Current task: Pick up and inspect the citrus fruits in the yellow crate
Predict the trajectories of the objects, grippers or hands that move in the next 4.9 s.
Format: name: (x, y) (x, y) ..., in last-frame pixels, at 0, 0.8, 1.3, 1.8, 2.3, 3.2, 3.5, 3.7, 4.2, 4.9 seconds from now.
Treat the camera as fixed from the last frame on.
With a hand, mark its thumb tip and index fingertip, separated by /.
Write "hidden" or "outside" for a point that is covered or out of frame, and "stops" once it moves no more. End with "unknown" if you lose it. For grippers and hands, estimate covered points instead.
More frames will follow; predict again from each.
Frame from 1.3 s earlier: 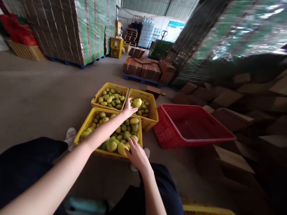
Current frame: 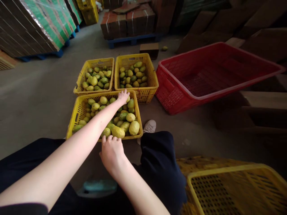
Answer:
large yellow citrus: (127, 98) (108, 115) (116, 114) (109, 110) (108, 112) (110, 110) (92, 114) (87, 118) (85, 117) (91, 112)
smooth green citrus: hidden hidden hidden hidden hidden (102, 110) (82, 107) (77, 115) (64, 115) (81, 107)
left hand: (128, 105)/(129, 94) (90, 82)/(101, 92) (93, 123)/(90, 123) (89, 112)/(91, 115) (102, 115)/(102, 117) (98, 100)/(104, 104) (76, 99)/(83, 104) (69, 105)/(79, 110) (57, 105)/(68, 108) (75, 98)/(81, 104)
right hand: (104, 147)/(106, 135) (110, 104)/(111, 101) (119, 105)/(120, 105) (109, 105)/(113, 103) (107, 105)/(110, 106) (105, 102)/(109, 103) (79, 118)/(94, 108) (76, 125)/(89, 112) (75, 125)/(85, 108) (91, 100)/(94, 105)

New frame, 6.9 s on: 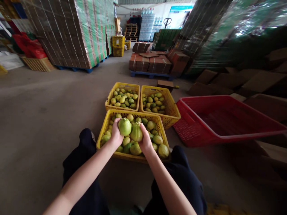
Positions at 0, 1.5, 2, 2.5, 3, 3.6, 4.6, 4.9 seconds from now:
left hand: (121, 116)/(121, 120) (121, 115)/(124, 117) (126, 117)/(127, 118) (123, 118)/(126, 117) (120, 114)/(124, 113) (125, 120)/(133, 126) (127, 119)/(133, 128) (122, 113)/(128, 117)
right hand: (139, 122)/(135, 126) (132, 127)/(136, 126) (145, 121)/(142, 123) (142, 121)/(138, 124) (135, 127)/(138, 121) (130, 138)/(137, 125) (129, 138)/(136, 126) (141, 125)/(142, 123)

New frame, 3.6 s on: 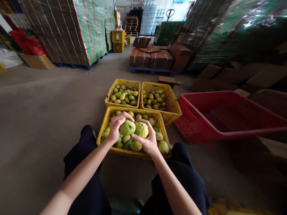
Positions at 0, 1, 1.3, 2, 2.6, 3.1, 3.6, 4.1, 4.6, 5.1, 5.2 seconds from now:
large yellow citrus: (141, 130) (140, 130) (139, 129) (146, 125) (145, 123) (141, 124) (141, 125) (137, 125) (141, 122) (137, 121) (135, 122)
smooth green citrus: (127, 128) (128, 129) (127, 122) (125, 118) (125, 121) (124, 117) (118, 116) (115, 117) (117, 116) (121, 117) (122, 117)
left hand: (125, 117)/(133, 123) (126, 116)/(133, 125) (122, 110)/(128, 114) (121, 110)/(126, 111) (122, 113)/(126, 112) (122, 114)/(126, 110) (114, 111)/(124, 111) (112, 111)/(120, 110) (113, 114)/(125, 113) (116, 112)/(123, 112) (117, 112)/(123, 112)
right hand: (130, 135)/(137, 123) (129, 135)/(136, 123) (141, 122)/(142, 121) (150, 116)/(145, 118) (149, 116)/(142, 120) (144, 116)/(138, 117) (147, 114)/(141, 118) (142, 116)/(138, 119) (143, 117)/(137, 118) (140, 115)/(135, 116) (139, 115)/(133, 116)

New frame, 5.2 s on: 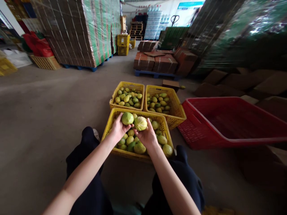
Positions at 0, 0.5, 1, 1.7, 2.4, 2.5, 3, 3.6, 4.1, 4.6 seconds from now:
large yellow citrus: (140, 124) (147, 121) (152, 123) (151, 124) (154, 121) (154, 120) (147, 120) (142, 125) (144, 125) (147, 126)
smooth green citrus: (127, 119) (132, 114) (139, 121) (139, 120) (137, 116) (137, 116) (134, 115) (133, 119) (132, 121) (131, 122)
left hand: (123, 114)/(129, 114) (137, 115)/(132, 107) (145, 127)/(143, 114) (144, 129)/(142, 113) (137, 119)/(134, 112) (135, 117)/(133, 112) (132, 114)/(131, 112) (130, 113)/(132, 115) (135, 115)/(133, 116) (130, 115)/(136, 114)
right hand: (144, 117)/(138, 119) (142, 121)/(147, 117) (145, 125)/(154, 115) (145, 126)/(154, 115) (151, 125)/(158, 115) (154, 124)/(158, 116) (153, 122)/(152, 119) (142, 121)/(141, 123) (147, 120)/(145, 120) (152, 119)/(148, 120)

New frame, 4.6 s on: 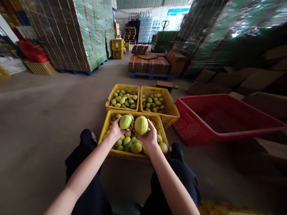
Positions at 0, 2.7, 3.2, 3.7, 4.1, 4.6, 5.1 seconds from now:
large yellow citrus: (141, 125) (163, 138) (153, 114) hidden hidden hidden hidden
round green citrus: hidden (108, 138) (108, 138) (108, 138) (108, 136) (130, 126) (150, 135)
right hand: (146, 118)/(142, 119) (164, 130)/(161, 128) (164, 106)/(160, 106) (159, 127)/(158, 124) (158, 123)/(157, 119) (140, 123)/(139, 124) (148, 126)/(149, 127)

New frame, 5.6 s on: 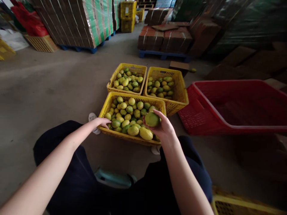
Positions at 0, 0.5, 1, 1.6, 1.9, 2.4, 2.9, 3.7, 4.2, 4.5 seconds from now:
round green citrus: (152, 119) (152, 120) (143, 115) (137, 106) (140, 106) (139, 106) (139, 106) (140, 105) (142, 102) (136, 100)
bumpy yellow-green citrus: (108, 125) (108, 123) (112, 103) (127, 102) (128, 102) (128, 102) (130, 102) (127, 104) (130, 105) (128, 108)
left hand: (107, 130)/(111, 125) (111, 124)/(112, 121) (110, 95)/(117, 97) (124, 92)/(129, 96) (125, 90)/(133, 97) (125, 91)/(128, 93) (125, 98)/(130, 95) (124, 93)/(125, 92) (129, 95)/(133, 92) (128, 98)/(135, 95)
right hand: (151, 110)/(152, 111) (151, 111)/(152, 111) (144, 106)/(141, 107) (145, 98)/(137, 102) (147, 99)/(138, 104) (147, 98)/(139, 102) unknown

